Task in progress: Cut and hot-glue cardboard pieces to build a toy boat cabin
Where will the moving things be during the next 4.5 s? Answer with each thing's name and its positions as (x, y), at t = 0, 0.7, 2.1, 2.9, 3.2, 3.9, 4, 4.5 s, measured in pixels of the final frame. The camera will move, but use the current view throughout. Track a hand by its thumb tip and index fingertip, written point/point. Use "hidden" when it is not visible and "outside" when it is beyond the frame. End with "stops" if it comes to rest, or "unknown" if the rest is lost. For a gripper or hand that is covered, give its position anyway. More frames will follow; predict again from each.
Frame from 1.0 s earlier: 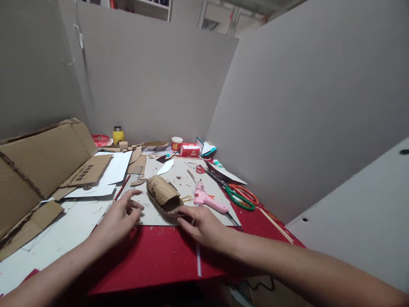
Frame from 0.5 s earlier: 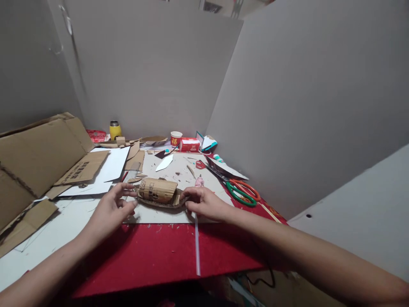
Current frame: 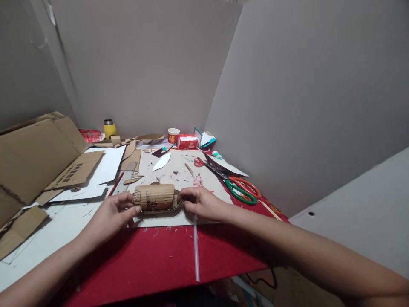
left hand: (144, 207)/(138, 208) (146, 209)/(144, 213) (150, 217)/(152, 209) (151, 215)/(157, 197) (148, 214)/(152, 198) (129, 209)/(126, 201) (118, 209)/(114, 201) (80, 188)/(80, 186)
right hand: (188, 206)/(177, 206) (186, 205)/(176, 205) (168, 219)/(161, 210) (165, 214)/(161, 211) (165, 214)/(162, 206) (227, 195)/(219, 186) (230, 190)/(221, 181) (227, 184)/(224, 175)

